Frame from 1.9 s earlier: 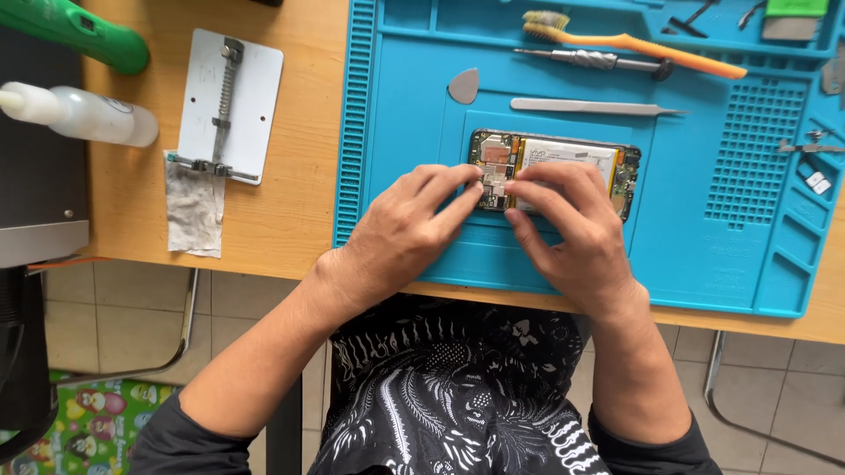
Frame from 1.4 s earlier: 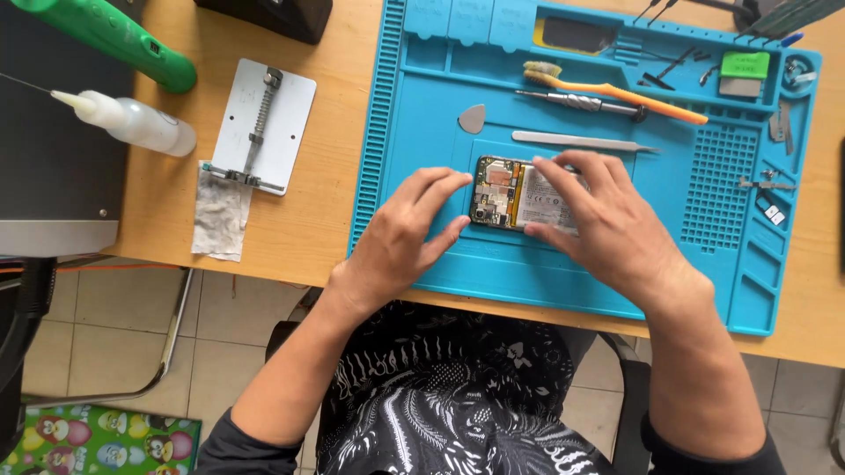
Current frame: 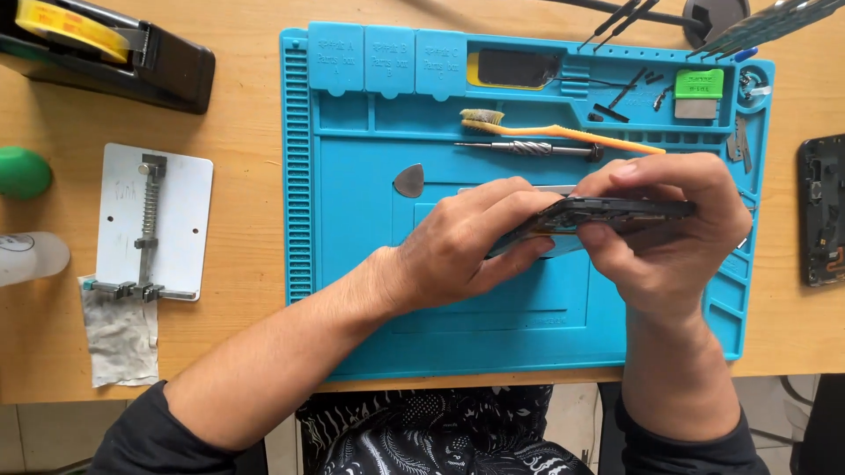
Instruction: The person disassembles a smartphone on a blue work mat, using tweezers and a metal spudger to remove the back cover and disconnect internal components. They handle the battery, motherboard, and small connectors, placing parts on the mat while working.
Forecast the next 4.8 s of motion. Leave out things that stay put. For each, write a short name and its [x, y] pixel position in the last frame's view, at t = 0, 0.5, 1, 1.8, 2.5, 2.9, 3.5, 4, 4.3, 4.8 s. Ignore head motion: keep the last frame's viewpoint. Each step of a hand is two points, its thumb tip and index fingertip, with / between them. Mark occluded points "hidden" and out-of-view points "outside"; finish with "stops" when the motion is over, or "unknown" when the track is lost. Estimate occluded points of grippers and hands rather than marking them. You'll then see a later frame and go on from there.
opened smartphone with exposed battery: [581, 222] [574, 231] [571, 203] [585, 226] [567, 227] [550, 232] [542, 239] [533, 239] [538, 248] [576, 196]
small circuit board: hidden hidden hidden hidden hidden [507, 296] [499, 313] [491, 315] [504, 324] hidden
left hand: [548, 243]/[565, 205] [551, 247]/[560, 224] [534, 227]/[546, 191] [528, 238]/[544, 220] [523, 219]/[533, 198] [510, 212]/[500, 220] [508, 198]/[503, 211] [505, 197]/[498, 209] [503, 191]/[494, 210] [543, 254]/[545, 144]
right hand: [583, 214]/[628, 180] [583, 224]/[634, 207] [611, 197]/[645, 123] [549, 228]/[552, 207] [548, 218]/[567, 178] [588, 205]/[553, 185] [630, 180]/[542, 206] [575, 188]/[550, 217] [565, 190]/[552, 226] [628, 179]/[589, 189]

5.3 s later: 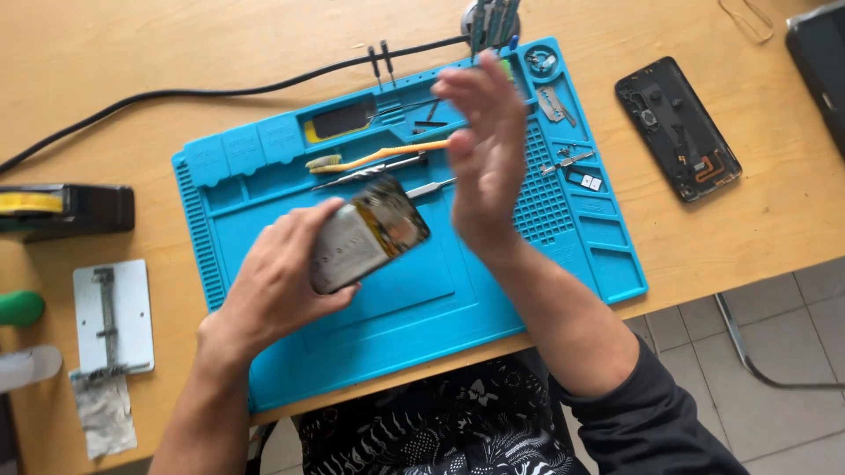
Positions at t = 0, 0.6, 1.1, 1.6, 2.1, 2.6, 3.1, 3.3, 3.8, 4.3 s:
opened smartphone with exposed battery: [359, 240] [380, 262] [360, 263] [360, 263] [360, 263] [360, 263] [349, 263] [357, 261] [377, 277] [343, 287]
metal tweezers: [425, 189] [425, 189] [425, 189] [425, 189] [425, 189] [425, 189] [425, 189] [425, 189] [395, 197] [595, 231]
small circuit board: hidden hidden [316, 274] [316, 274] [316, 274] [316, 274] [312, 270] [311, 268] [321, 311] [332, 353]
left hand: [353, 287]/[338, 201] [370, 308]/[365, 226] [332, 320]/[285, 262] [333, 312]/[301, 269] [328, 310]/[305, 274] [325, 311]/[303, 273] [322, 278]/[305, 244] [323, 276]/[300, 234] [355, 335]/[310, 268] [368, 356]/[288, 301]
right hand: [459, 134]/[477, 63] [465, 110]/[456, 78] [394, 149]/[376, 141] [332, 233]/[317, 237] [331, 236]/[328, 235] [330, 242]/[324, 240] [336, 244]/[323, 236] [349, 271]/[336, 229] [419, 189]/[417, 182] [513, 238]/[532, 221]

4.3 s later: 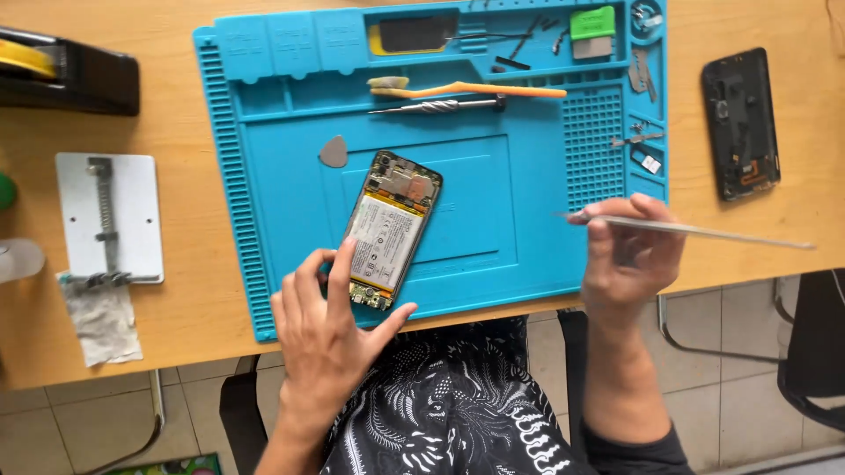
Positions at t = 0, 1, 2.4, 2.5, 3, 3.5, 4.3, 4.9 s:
opened smartphone with exposed battery: [391, 231] [407, 218] [408, 215] [409, 216] [408, 216] [414, 226] [412, 262] [406, 264]
metal tweezers: [687, 230] [523, 329] [478, 349] [480, 350] [477, 343] [543, 329] [510, 318] [489, 292]
small circuit board: [370, 296] [423, 285] [428, 284] [428, 284] [428, 284] [421, 285] [450, 228] [445, 225]
left hand: [408, 303]/[340, 240] [422, 297]/[412, 277] [413, 285]/[419, 285] [415, 285]/[420, 286] [412, 285]/[419, 286] [401, 235]/[459, 218] [429, 287]/[382, 246] [414, 269]/[386, 234]
right hand: [599, 220]/[627, 207] [495, 318]/[497, 298] [453, 326]/[451, 319] [454, 329]/[453, 322] [456, 324]/[450, 315] [539, 328]/[536, 302] [491, 310]/[490, 278] [468, 282]/[455, 262]

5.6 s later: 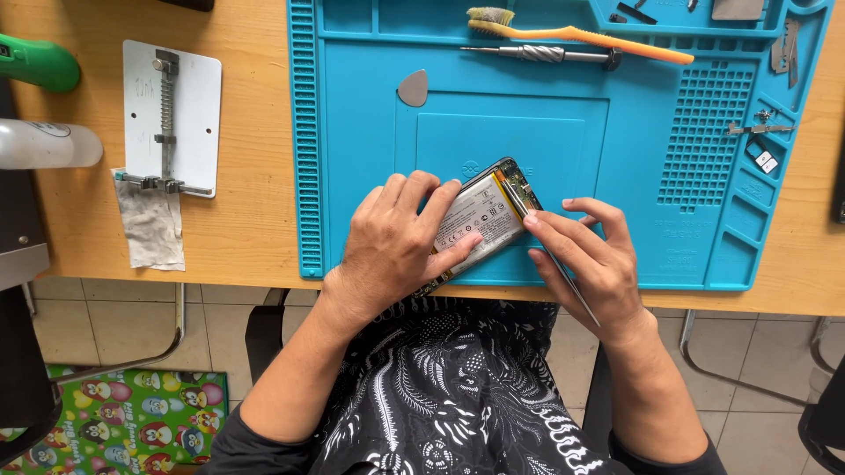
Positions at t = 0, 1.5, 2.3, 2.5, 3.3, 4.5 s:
metal tweezers: [552, 256] [632, 254] [613, 262] [571, 261] [565, 249] [656, 245]
small circuit board: [516, 189] [529, 199] [517, 150] [512, 150] [513, 158] [431, 92]
left hand: [478, 231]/[456, 188] [523, 213]/[538, 189] [513, 151]/[528, 140] [509, 152]/[518, 143] [508, 157]/[513, 151] [467, 184]/[452, 107]
right hand: [536, 246]/[525, 220] [620, 242]/[608, 218] [600, 250]/[593, 222] [553, 249]/[548, 222] [543, 235]/[533, 214] [656, 249]/[652, 209]

